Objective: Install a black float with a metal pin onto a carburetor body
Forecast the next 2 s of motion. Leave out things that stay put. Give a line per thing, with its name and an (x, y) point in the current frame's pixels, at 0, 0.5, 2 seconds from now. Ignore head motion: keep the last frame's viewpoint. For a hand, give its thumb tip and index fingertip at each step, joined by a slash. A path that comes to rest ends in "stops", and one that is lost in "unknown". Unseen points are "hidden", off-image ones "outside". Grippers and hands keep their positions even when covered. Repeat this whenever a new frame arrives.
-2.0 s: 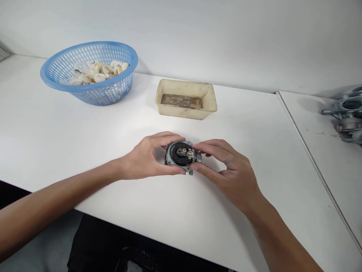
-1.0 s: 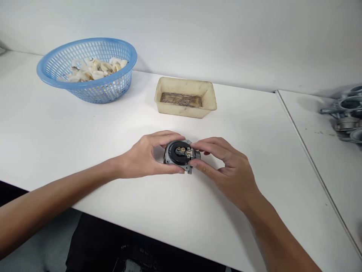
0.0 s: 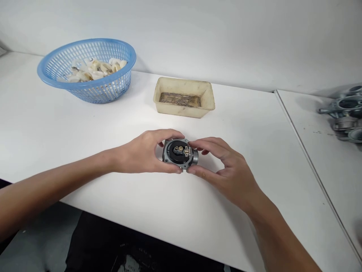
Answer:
metal carburetor body with black float: (179, 153) (182, 152) outside
left hand: (181, 171)/(187, 144) (185, 169)/(185, 148) outside
right hand: (187, 162)/(188, 145) (200, 168)/(205, 162) (184, 185)/(206, 194)

